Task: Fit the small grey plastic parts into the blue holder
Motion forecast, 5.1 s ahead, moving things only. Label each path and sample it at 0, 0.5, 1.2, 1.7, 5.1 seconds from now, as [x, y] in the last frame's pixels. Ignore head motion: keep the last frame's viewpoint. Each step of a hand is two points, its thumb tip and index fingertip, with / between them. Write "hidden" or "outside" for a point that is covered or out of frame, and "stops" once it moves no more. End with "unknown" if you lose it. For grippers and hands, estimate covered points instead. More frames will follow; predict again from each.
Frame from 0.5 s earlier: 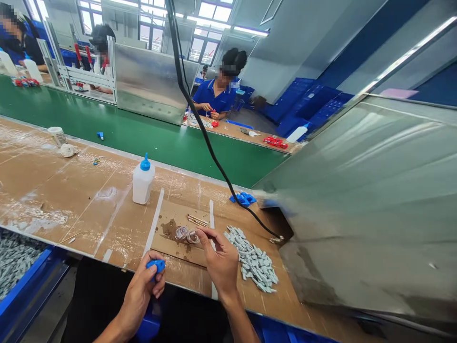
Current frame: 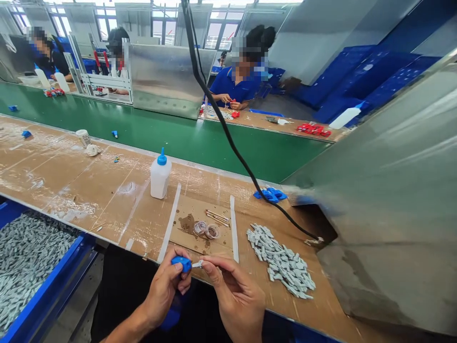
blue plastic holder: [181, 264] [175, 263] [173, 296] [179, 283] [210, 159]
small grey plastic part: [198, 264] [192, 271] [201, 306] [211, 299] hidden
left hand: [183, 260]/[188, 260] [178, 268]/[182, 260] [185, 316]/[193, 295] [195, 306]/[202, 280] unknown
right hand: [205, 263]/[203, 261] [195, 276]/[194, 271] [202, 312]/[201, 310] [215, 304]/[213, 303] unknown

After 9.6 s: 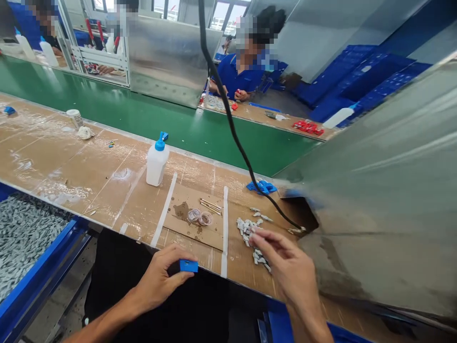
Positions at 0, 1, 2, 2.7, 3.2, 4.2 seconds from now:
blue plastic holder: [189, 266] [182, 260] [181, 258] [165, 243] [167, 244] [175, 250]
small grey plastic part: [252, 230] [219, 252] [213, 230] [193, 211] [196, 212] [189, 250]
left hand: [192, 274]/[195, 263] [177, 256]/[187, 259] [180, 265]/[184, 253] [169, 242]/[175, 237] [170, 242]/[171, 243] [178, 250]/[181, 249]
right hand: [251, 234]/[252, 229] [225, 255]/[222, 250] [219, 227]/[217, 226] [196, 210]/[193, 210] [200, 211]/[198, 209] [197, 250]/[194, 249]

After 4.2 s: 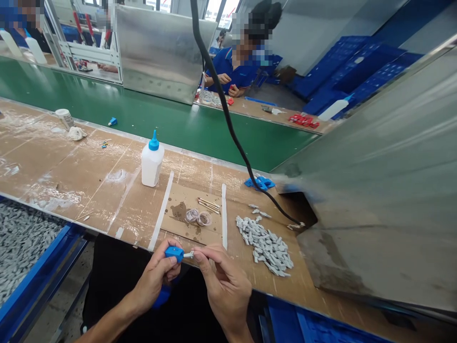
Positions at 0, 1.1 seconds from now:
blue plastic holder: [174, 254] [174, 282]
small grey plastic part: [189, 254] [189, 288]
left hand: [177, 254]/[181, 252] [174, 289]/[181, 275]
right hand: [197, 254]/[193, 253] [190, 293]/[191, 291]

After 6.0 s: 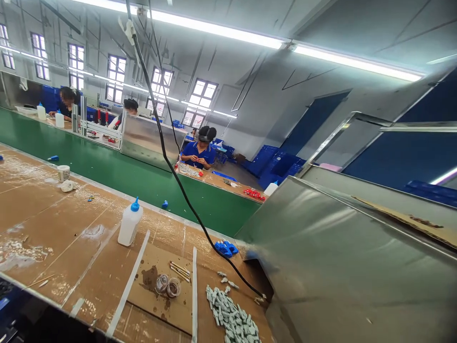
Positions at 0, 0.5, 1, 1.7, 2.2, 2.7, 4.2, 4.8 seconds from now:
small grey plastic part: hidden hidden hidden hidden hidden hidden [214, 313] [220, 325]

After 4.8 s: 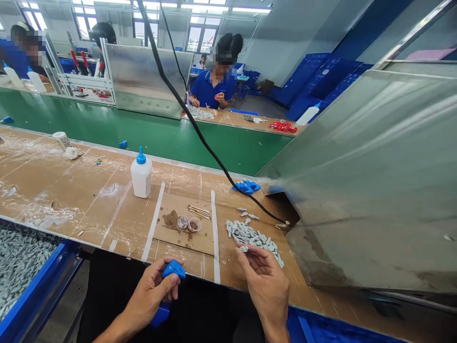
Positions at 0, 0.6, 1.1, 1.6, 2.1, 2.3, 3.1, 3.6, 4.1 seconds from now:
blue plastic holder: [174, 271] [182, 278] [175, 268] [172, 270] [158, 265] [158, 266] [159, 260] [162, 267] [156, 282]
small grey plastic part: [243, 249] [230, 248] [228, 248] [198, 231] [184, 222] [182, 223] [189, 238] [174, 262] [169, 284]
left hand: [177, 272]/[183, 266] [183, 287]/[187, 270] [170, 267]/[179, 258] [172, 270]/[178, 266] [159, 261]/[165, 265] [160, 261]/[166, 264] [161, 259]/[166, 262] [166, 266]/[170, 268] [159, 289]/[163, 275]
right hand: [238, 249]/[243, 244] [233, 251]/[232, 247] [231, 251]/[232, 243] [204, 235]/[202, 229] [189, 222]/[185, 217] [188, 222]/[183, 218] [193, 239]/[193, 234] [180, 265]/[177, 258] [172, 288]/[167, 282]

